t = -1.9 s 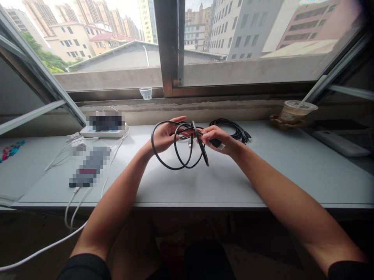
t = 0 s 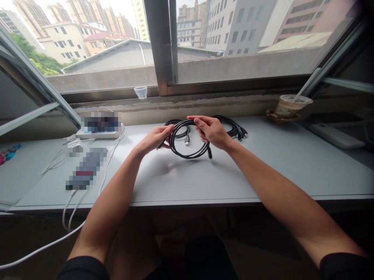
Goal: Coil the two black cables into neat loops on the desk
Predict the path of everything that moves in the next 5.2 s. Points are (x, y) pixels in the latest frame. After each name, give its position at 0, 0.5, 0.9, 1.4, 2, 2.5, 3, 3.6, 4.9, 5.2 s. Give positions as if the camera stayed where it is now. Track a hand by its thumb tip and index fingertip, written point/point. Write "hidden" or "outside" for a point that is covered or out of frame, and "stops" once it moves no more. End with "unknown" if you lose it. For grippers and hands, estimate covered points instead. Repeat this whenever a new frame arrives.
black cable: (189, 139) (182, 142) (181, 143) (177, 145) (178, 126) (177, 126) (174, 125) stops
black cable: (226, 126) (226, 126) (226, 126) (226, 126) (220, 125) (219, 126) (218, 118) (172, 142) (176, 144) (174, 145)
left hand: (177, 127)/(175, 137) (174, 127)/(180, 122) (177, 128)/(183, 122) (172, 131)/(178, 125) (173, 121)/(177, 117) (171, 125)/(174, 120) (171, 119)/(174, 116) (180, 129)/(181, 126) (184, 135)/(187, 129) (181, 134)/(182, 135)
right hand: (194, 120)/(189, 123) (188, 124)/(184, 122) (187, 126)/(186, 123) (182, 135)/(178, 127) (227, 123)/(230, 114) (231, 123)/(228, 119) (227, 108)/(225, 104) (186, 130)/(184, 125) (190, 133)/(187, 129) (190, 132)/(188, 129)

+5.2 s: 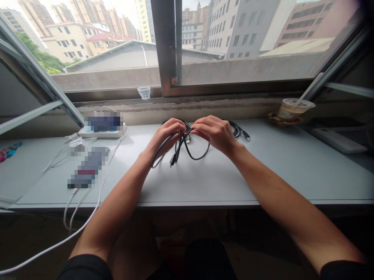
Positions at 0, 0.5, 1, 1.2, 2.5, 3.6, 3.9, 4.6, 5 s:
black cable: (181, 145) (181, 147) (180, 145) (180, 144) (175, 142) (173, 141) (171, 141) (176, 152) (177, 150)
left hand: (185, 134)/(186, 135) (186, 135)/(190, 134) (179, 128)/(181, 130) (181, 129)/(179, 121) (157, 117)/(158, 111) (160, 120)/(159, 119) (157, 117)/(155, 118) (184, 139)/(183, 138) (187, 140)/(189, 131)
right hand: (193, 133)/(192, 130) (192, 136)/(183, 127) (205, 126)/(198, 123) (208, 123)/(205, 118) (205, 126)/(204, 123) (206, 124)/(208, 124) (202, 130)/(202, 130) (189, 143)/(181, 149) (184, 148)/(186, 152)

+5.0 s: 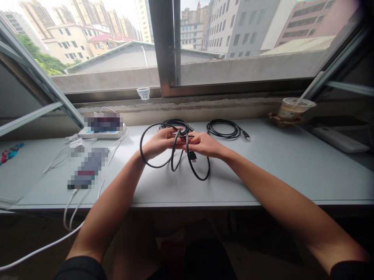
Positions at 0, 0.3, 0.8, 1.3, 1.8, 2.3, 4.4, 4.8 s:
black cable: (175, 151) (172, 151) (182, 132) (182, 137) (193, 139) (191, 148) (176, 124) (175, 125)
black cable: (224, 130) (224, 130) (224, 130) (224, 130) (224, 130) (224, 130) (219, 131) (218, 135)
left hand: (186, 141)/(188, 131) (181, 141)/(188, 133) (166, 128)/(168, 126) (170, 134)/(169, 134) (175, 133)/(173, 135) (185, 135)/(185, 130) (172, 123)/(175, 116) (169, 124)/(172, 119)
right hand: (183, 148)/(186, 152) (188, 145)/(196, 152) (207, 128)/(211, 131) (195, 131)/(193, 118) (197, 123)/(195, 121) (189, 130)/(191, 131) (229, 126)/(223, 119) (217, 122)/(215, 120)

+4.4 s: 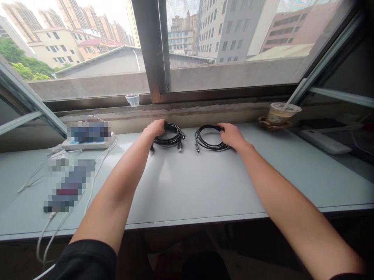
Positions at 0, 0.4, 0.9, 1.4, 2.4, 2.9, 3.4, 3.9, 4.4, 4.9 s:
black cable: (212, 138) (210, 143) (175, 156) (168, 164) (170, 160) (169, 156) (169, 153) (171, 148) stops
left hand: (165, 131)/(167, 123) (161, 131)/(165, 126) (183, 139)/(182, 132) (176, 145)/(179, 138) (176, 146)/(169, 140) (167, 138)/(170, 137) (153, 130)/(157, 133) (144, 125)/(145, 126) (132, 123)/(132, 120) (130, 124)/(132, 120)
right hand: (221, 132)/(216, 125) (209, 129)/(207, 127) (183, 138)/(178, 132) (179, 145)/(177, 143) (183, 143)/(186, 143) (187, 141)/(183, 138) (197, 133)/(190, 129) (210, 130)/(204, 128) (211, 125)/(211, 120) (210, 126)/(211, 122)

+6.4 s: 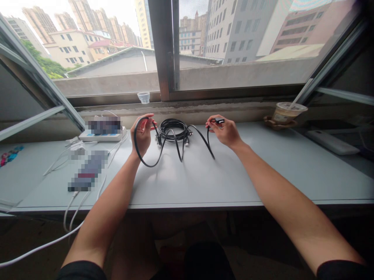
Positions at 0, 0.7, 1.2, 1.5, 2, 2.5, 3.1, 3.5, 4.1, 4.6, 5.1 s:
black cable: (176, 141) (175, 144) (173, 155) (176, 156) (179, 156) (181, 150) (180, 148) (181, 150) (178, 152) (183, 140) (190, 159)
left hand: (152, 120)/(153, 117) (162, 124)/(158, 123) (175, 126)/(170, 128) (181, 132)/(177, 133) (179, 139)/(180, 140) (175, 126)/(182, 136) (179, 135)/(183, 133) (174, 126)/(176, 128) (174, 143)/(178, 139) (174, 136)/(170, 136) (184, 139)/(181, 146)
right hand: (208, 124)/(208, 124) (202, 133)/(198, 133) (185, 146)/(182, 149) (181, 150)/(179, 152) (182, 148)/(185, 148) (184, 148)/(188, 153) (186, 139)/(194, 145) (188, 141)/(193, 146) unknown

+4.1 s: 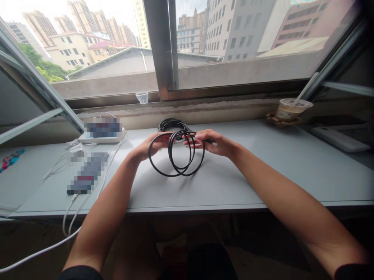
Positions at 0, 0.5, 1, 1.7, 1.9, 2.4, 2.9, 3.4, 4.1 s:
black cable: (178, 153) (183, 140) (190, 160) (185, 154) (184, 153) (179, 150) (177, 153) (178, 153) (191, 150)
left hand: (174, 144)/(177, 140) (173, 137)/(169, 137) (183, 140)/(181, 147) (182, 135)/(186, 133) (180, 134)/(183, 129) (179, 133)/(175, 132) (179, 133)/(184, 135) (176, 134)/(177, 126) (179, 140)/(183, 134)

